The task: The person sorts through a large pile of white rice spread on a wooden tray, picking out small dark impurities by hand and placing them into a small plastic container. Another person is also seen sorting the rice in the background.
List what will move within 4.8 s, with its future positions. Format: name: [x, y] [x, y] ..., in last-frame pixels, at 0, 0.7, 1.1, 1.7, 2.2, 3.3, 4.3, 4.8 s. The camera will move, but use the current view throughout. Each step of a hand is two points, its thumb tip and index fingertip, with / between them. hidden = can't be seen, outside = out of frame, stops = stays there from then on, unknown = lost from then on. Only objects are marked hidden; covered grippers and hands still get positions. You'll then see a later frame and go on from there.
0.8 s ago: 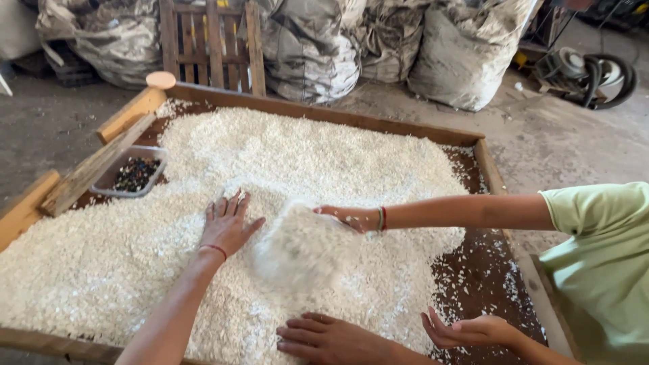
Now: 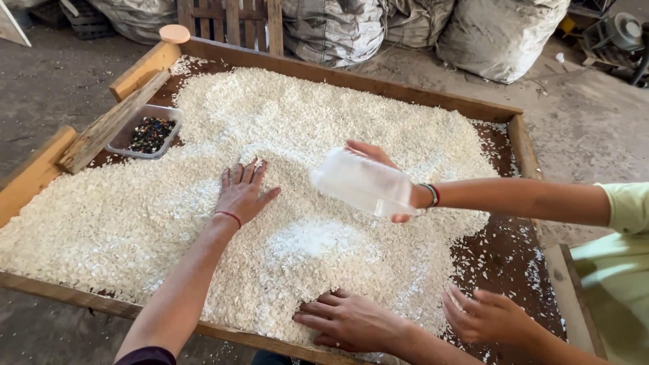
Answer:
left hand: [279, 189]/[265, 161] [282, 188]/[267, 163] [279, 190]/[265, 163] [278, 189]/[265, 167] [280, 189]/[266, 166] [277, 193]/[264, 164] [266, 265]/[251, 261] [252, 287]/[254, 286]
right hand: [310, 343]/[293, 318] [348, 287]/[348, 277] [353, 277]/[349, 270] [367, 256]/[368, 255] [410, 219]/[413, 235] [310, 306]/[300, 298] [263, 283]/[266, 280] [268, 284]/[271, 280]

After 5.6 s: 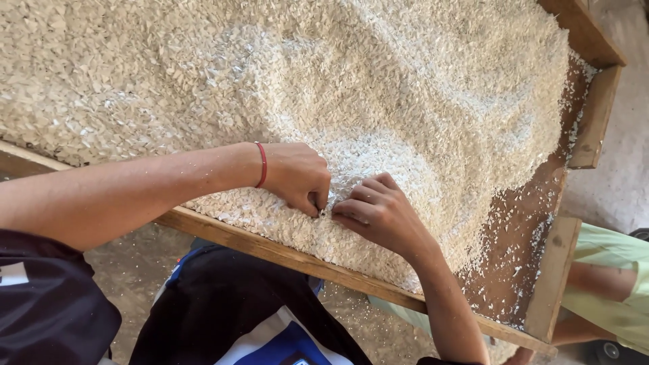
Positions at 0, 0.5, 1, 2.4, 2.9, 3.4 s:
left hand: [312, 218]/[317, 213] [313, 216]/[316, 214] [313, 216]/[313, 216] [345, 88]/[351, 85] outside outside
right hand: [332, 216]/[337, 211] [325, 219]/[326, 213] [323, 217]/[327, 214] [331, 241]/[327, 241] [319, 269]/[328, 260] [314, 271]/[324, 265]

